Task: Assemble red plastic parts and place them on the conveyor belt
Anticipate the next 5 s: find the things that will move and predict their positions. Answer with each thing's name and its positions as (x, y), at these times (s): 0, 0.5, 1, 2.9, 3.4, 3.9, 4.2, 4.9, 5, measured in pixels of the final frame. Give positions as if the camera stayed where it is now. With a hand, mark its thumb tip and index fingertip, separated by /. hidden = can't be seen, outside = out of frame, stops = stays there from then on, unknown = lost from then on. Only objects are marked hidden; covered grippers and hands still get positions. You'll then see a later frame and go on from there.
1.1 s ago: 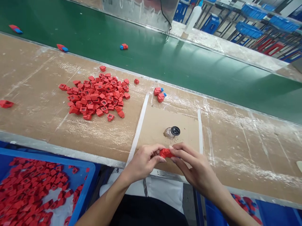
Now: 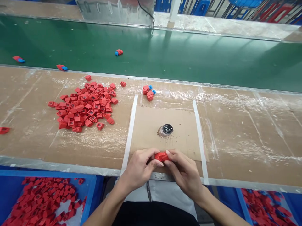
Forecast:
red hollow plastic cap: hidden hidden hidden hidden hidden hidden (132, 141) (155, 151) (155, 151)
red plastic part with blue tip: (119, 53) (119, 53) (119, 53) (119, 53) (144, 41) (168, 50) (204, 113) (178, 139) (169, 134)
right hand: (168, 160)/(165, 161) (167, 156)/(164, 155) (166, 158)/(160, 158) outside (145, 59)/(147, 55) (168, 64)/(170, 62) (197, 112)/(193, 110) (188, 137)/(182, 124) (184, 133)/(179, 122)

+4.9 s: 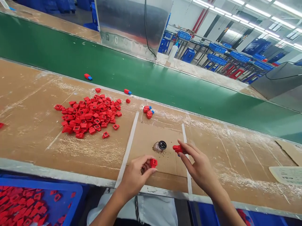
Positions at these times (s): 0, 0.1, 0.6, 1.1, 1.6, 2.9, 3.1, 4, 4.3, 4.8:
red plastic part with blue tip: (179, 149) (173, 144) (168, 141) (169, 141) (169, 144) (163, 146) (162, 147) (161, 148) (161, 149) (161, 144)
right hand: (181, 153)/(177, 142) (178, 149)/(175, 140) (175, 145)/(170, 142) (175, 146)/(169, 143) (174, 149)/(171, 146) (172, 151)/(168, 150) (171, 151)/(168, 151) (171, 151)/(166, 150) (171, 151)/(167, 152) (173, 146)/(170, 142)

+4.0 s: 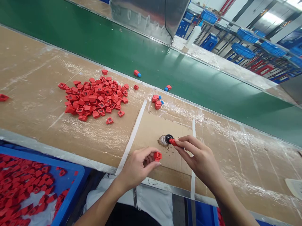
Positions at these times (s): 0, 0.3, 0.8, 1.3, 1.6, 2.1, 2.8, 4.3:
red plastic part with blue tip: (174, 143) (173, 142) (179, 138) (169, 154) (165, 156) (161, 159) (164, 160) hidden
right hand: (178, 146)/(173, 144) (178, 146)/(173, 146) (182, 141)/(179, 136) (172, 158)/(169, 150) (169, 160)/(165, 153) (166, 163)/(160, 161) (165, 164)/(161, 159) outside

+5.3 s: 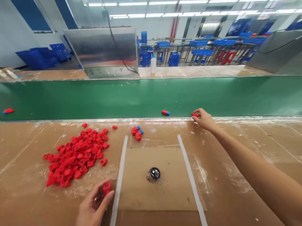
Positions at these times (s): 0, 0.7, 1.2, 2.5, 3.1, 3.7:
red hollow plastic cap: (107, 187) (143, 210) (142, 217) (140, 218) stops
red plastic part with blue tip: (195, 116) (178, 165) (176, 169) (177, 159) (171, 189) (165, 194)
left hand: (117, 192)/(114, 183) (153, 215)/(150, 206) (155, 222)/(152, 215) (154, 222)/(152, 213) (152, 224)/(157, 209) (151, 222)/(154, 221)
right hand: (191, 117)/(192, 114) (170, 183)/(166, 177) (164, 187)/(161, 184) (162, 182)/(159, 176) (156, 216)/(150, 206) (154, 220)/(147, 223)

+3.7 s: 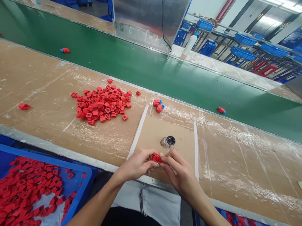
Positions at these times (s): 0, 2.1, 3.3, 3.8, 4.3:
red hollow plastic cap: (125, 117) (123, 118) hidden (145, 134) (146, 144)
red plastic part with blue tip: (222, 110) (239, 108) (226, 153) (226, 146) (201, 139)
left hand: (159, 164)/(160, 165) (125, 120)/(125, 117) (137, 126)/(135, 129) (147, 134)/(142, 132) (149, 147)/(153, 145)
right hand: (164, 163)/(158, 163) (235, 108)/(233, 108) (217, 154)/(216, 147) (218, 150)/(215, 143) (191, 144)/(184, 138)

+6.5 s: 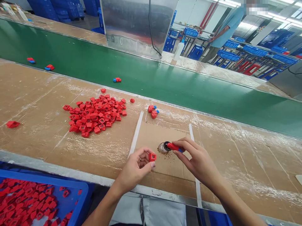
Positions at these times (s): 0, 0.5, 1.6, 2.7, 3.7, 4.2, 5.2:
red hollow plastic cap: (152, 157) (158, 159) (159, 165) (159, 165) (157, 171) (158, 166) hidden
red plastic part with blue tip: (175, 147) (173, 154) (167, 166) (167, 166) (162, 171) (166, 167) hidden
left hand: (156, 163)/(155, 158) (162, 163)/(161, 159) (163, 168)/(164, 167) (162, 169)/(163, 169) (159, 174)/(162, 179) (163, 174)/(163, 166) (140, 107)/(137, 113)
right hand: (176, 150)/(172, 146) (175, 157)/(171, 149) (168, 169)/(162, 165) (168, 168)/(163, 163) (166, 175)/(159, 170) (167, 171)/(164, 168) unknown

